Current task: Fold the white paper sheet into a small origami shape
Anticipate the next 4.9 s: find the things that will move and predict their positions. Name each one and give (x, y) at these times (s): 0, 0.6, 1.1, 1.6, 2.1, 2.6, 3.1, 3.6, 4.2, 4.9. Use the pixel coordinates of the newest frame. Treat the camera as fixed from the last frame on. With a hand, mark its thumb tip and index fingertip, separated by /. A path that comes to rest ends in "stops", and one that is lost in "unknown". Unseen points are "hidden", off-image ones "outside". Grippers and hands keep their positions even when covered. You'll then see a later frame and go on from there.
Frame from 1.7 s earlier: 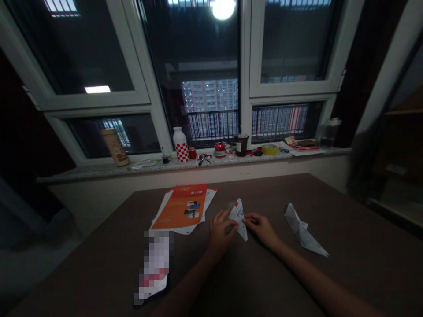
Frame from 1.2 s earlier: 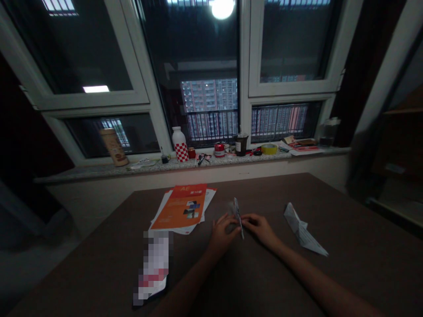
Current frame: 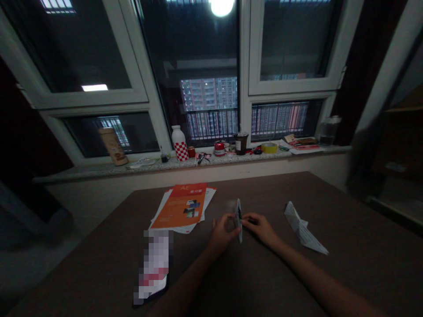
folded white origami paper: (239, 220) (241, 222) (241, 225) (240, 227) (240, 226) (240, 224) (242, 227) (243, 231) (241, 234) (244, 235)
left hand: (240, 230)/(236, 219) (234, 227)/(236, 218) (230, 231)/(235, 224) (234, 232)/(235, 223) (235, 231)/(234, 220) (230, 219)/(231, 223) (231, 220)/(232, 223) (236, 224)/(235, 226) (237, 224)/(235, 226) (239, 219)/(240, 223)
right hand: (241, 221)/(240, 222) (249, 219)/(246, 215) (254, 221)/(249, 221) (249, 225)/(247, 227) (250, 229)/(247, 219) (248, 216)/(244, 219) (247, 219)/(249, 225) (246, 217)/(245, 222) stops

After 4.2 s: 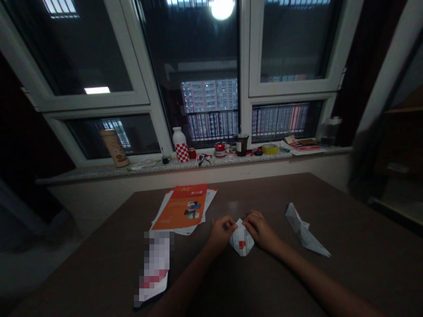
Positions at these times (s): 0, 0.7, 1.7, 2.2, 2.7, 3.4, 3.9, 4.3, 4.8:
left hand: (237, 227)/(235, 229) (239, 222)/(240, 226) (232, 226)/(234, 227) (231, 227)/(234, 227) (232, 225)/(233, 225) (233, 233)/(234, 226) (238, 237)/(235, 225) stops
right hand: (244, 222)/(244, 228) (244, 220)/(245, 226) (246, 226)/(242, 227) (246, 230)/(240, 225) (245, 223)/(242, 225) (246, 230)/(241, 227) (246, 235)/(241, 227) (243, 243)/(240, 225) (244, 242)/(242, 241)

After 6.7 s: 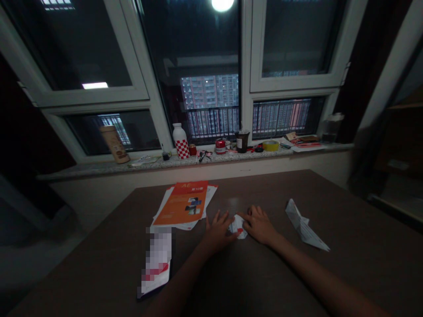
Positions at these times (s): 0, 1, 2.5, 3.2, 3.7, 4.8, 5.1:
right hand: (244, 223)/(237, 213) (244, 229)/(240, 227) (246, 222)/(243, 212) (245, 220)/(241, 208) (246, 217)/(241, 209) (248, 213)/(246, 212) (251, 210)/(250, 210)

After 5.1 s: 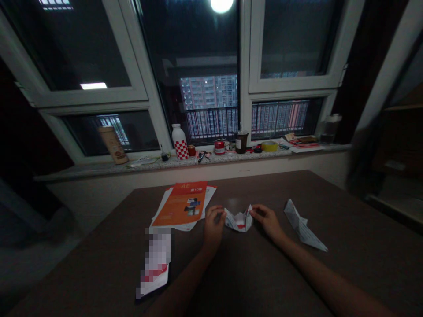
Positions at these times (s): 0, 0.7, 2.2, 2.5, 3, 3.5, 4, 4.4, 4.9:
folded white origami paper: (239, 222) (240, 220) (239, 223) (240, 222) (241, 229) stops
left hand: (224, 212)/(225, 214) (218, 220)/(220, 219) (233, 227)/(236, 221) (236, 231)/(235, 226) (243, 240)/(239, 233) (245, 239)/(242, 218) unknown
right hand: (250, 211)/(249, 211) (258, 211)/(256, 205) (248, 220)/(247, 219) (246, 220)/(244, 219) (245, 220)/(239, 218) (245, 218)/(243, 217) (246, 225)/(243, 217) (249, 236)/(243, 217) (251, 242)/(243, 219)

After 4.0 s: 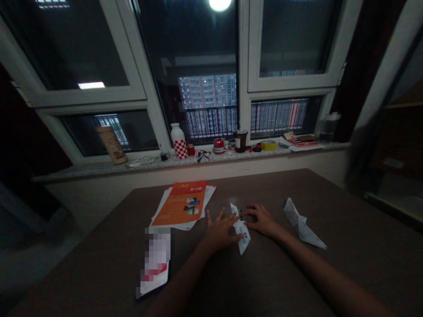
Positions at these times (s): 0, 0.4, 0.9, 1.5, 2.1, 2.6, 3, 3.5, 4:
right hand: (245, 224)/(243, 215) (248, 234)/(242, 216) (250, 240)/(243, 218) (247, 224)/(246, 224) (248, 217)/(242, 214) (247, 217)/(241, 211) (248, 221)/(243, 219) (248, 226)/(243, 226) (247, 219)/(245, 220)

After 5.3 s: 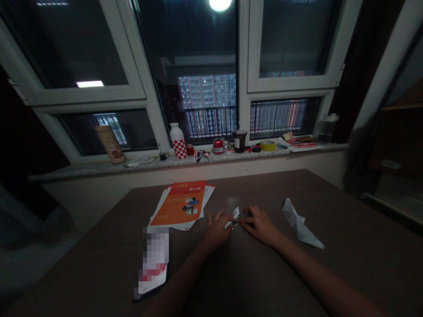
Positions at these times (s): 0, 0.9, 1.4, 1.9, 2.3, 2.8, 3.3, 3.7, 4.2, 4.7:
folded white origami paper: (233, 219) (231, 221) (231, 221) (231, 221) (232, 221) (235, 224) (230, 218) (226, 216) (226, 212) (224, 212)
white paper boat: (300, 226) (300, 226) (300, 226) (300, 226) (300, 226) (295, 223) (264, 215) (254, 211) (247, 216) (247, 221)
left hand: (232, 226)/(236, 221) (232, 221)/(230, 214) (233, 221)/(229, 214) (232, 221)/(229, 214) (233, 221)/(233, 213) (237, 227)/(236, 215) (230, 221)/(224, 214) (224, 220)/(222, 211) (227, 219)/(222, 208) (224, 216)/(224, 213)
right hand: (243, 225)/(238, 222) (242, 227)/(239, 222) (244, 236)/(239, 223) (245, 248)/(239, 221) (254, 213)/(254, 210) (266, 210)/(266, 206) (249, 222)/(244, 207) (252, 224)/(243, 210) (248, 219)/(249, 205) (247, 220)/(245, 209)

